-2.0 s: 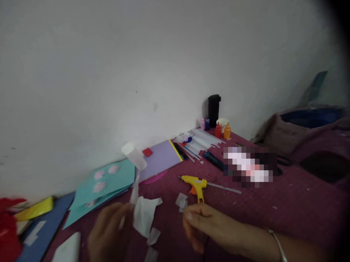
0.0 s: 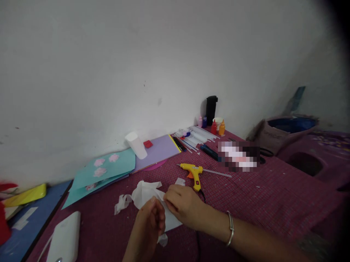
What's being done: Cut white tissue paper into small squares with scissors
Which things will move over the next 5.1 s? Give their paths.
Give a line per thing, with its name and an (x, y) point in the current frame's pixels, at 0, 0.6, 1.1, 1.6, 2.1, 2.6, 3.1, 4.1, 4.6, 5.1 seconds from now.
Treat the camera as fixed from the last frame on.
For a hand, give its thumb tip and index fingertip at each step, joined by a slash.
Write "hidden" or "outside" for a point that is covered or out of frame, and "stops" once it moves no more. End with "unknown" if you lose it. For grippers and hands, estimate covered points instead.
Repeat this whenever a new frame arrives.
left hand: (159, 198)/(162, 211) (164, 199)/(161, 206) (162, 205)/(163, 209) (163, 206)/(163, 213) (162, 206)/(164, 212) (162, 206)/(163, 212) (162, 209)/(162, 214) (166, 211)/(168, 220) (160, 209)/(159, 218) (162, 212)/(162, 221)
right hand: (166, 200)/(166, 205) (168, 203)/(164, 204) (170, 203)/(163, 202) (168, 207)/(163, 207) (168, 208)/(160, 208) (167, 210)/(159, 207) (168, 207)/(164, 209) (170, 205)/(169, 206) (165, 197)/(168, 196) (164, 206)/(163, 204)

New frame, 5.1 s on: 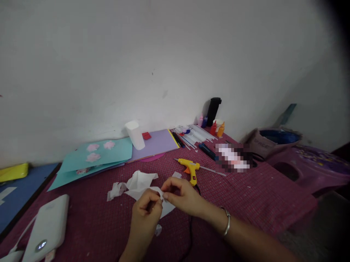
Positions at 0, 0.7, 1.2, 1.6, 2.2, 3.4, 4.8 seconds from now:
large white tissue sheet: (163, 204) (165, 198) (161, 194) (154, 196) (169, 202) (181, 232) (178, 225)
left hand: (161, 201)/(160, 210) (160, 202)/(157, 210) (164, 191)/(156, 188) (145, 190)/(141, 195) (164, 211)/(160, 212) (172, 206)/(168, 209) (169, 192)/(166, 194)
right hand: (163, 196)/(163, 193) (167, 183)/(170, 184) (162, 184)/(166, 185) (170, 171)/(166, 177) (166, 196)/(171, 200) (180, 198)/(187, 204) (181, 198)/(183, 201)

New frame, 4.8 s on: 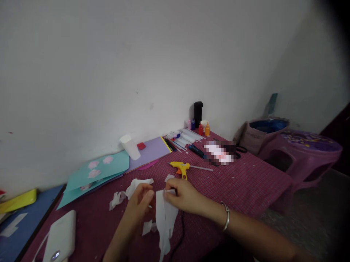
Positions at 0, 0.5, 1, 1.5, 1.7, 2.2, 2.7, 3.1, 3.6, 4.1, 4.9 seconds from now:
large white tissue sheet: (165, 217) (166, 222) (179, 227) (177, 225) (175, 223) (171, 223) (169, 217) (167, 214) (170, 219) (168, 218) (175, 225)
left hand: (154, 189)/(154, 193) (161, 212)/(158, 219) (175, 221)/(175, 237) (170, 219)/(173, 231) (166, 220)/(170, 229) (163, 218)/(166, 216) (170, 222)/(165, 211) (170, 217)/(165, 207) (169, 212)/(167, 214) (167, 212)/(166, 216) (173, 224)/(172, 233)
right hand: (168, 195)/(169, 197) (168, 201)/(171, 202) (170, 218)/(176, 212) (169, 208)/(172, 206) (170, 200)/(174, 203) (173, 224)/(171, 213) (176, 207)/(175, 203) (169, 212)/(171, 203) (168, 210)/(170, 204) (169, 204)/(171, 202) (172, 214)/(166, 203)

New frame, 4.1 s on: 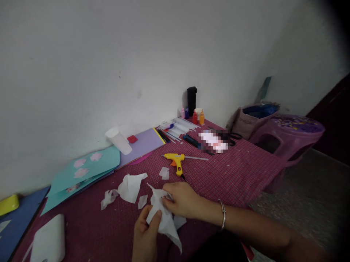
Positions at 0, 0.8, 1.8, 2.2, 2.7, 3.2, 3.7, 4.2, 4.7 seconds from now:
large white tissue sheet: (164, 215) (171, 220) (161, 228) (163, 226) (161, 224) (162, 230) (163, 233) (163, 229) (165, 228)
left hand: (161, 209)/(161, 212) (168, 219)/(168, 228) (153, 207)/(150, 221) (150, 209)/(152, 218) (144, 214)/(148, 224) (151, 213)/(151, 214) (149, 205)/(144, 217) (151, 207)/(146, 218) (152, 205)/(148, 219)
right hand: (164, 199)/(166, 197) (167, 210)/(160, 199) (153, 203)/(154, 202) (157, 204)/(153, 191) (158, 198)/(153, 190) (155, 192)/(155, 196) (150, 220)/(153, 200) (155, 202)/(154, 205) (153, 200)/(156, 199)

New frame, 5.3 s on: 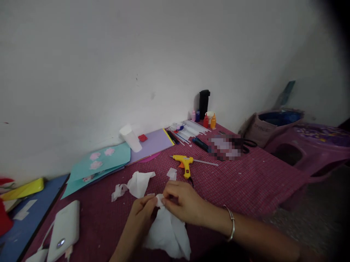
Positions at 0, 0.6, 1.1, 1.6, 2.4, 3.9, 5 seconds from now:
large white tissue sheet: (167, 229) (139, 190) (153, 212) (151, 220) (149, 233) (157, 230) (161, 230)
left hand: (159, 197)/(155, 209) (153, 205)/(158, 206) (164, 219)/(168, 226) (162, 232)/(163, 238) (169, 248)/(168, 259) (163, 239)/(160, 246) (157, 229)/(159, 238)
right hand: (165, 200)/(168, 204) (160, 204)/(158, 197) (164, 212)/(168, 214) (171, 229)/(170, 228) (168, 237)/(169, 235) (165, 224)/(164, 225) (164, 220)/(165, 218)

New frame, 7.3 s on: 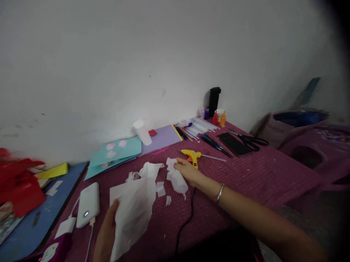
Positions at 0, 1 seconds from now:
large white tissue sheet: (131, 210) (137, 186)
left hand: (121, 205)/(123, 198) (134, 184)/(139, 173)
right hand: (173, 168)/(170, 167) (135, 169)/(137, 172)

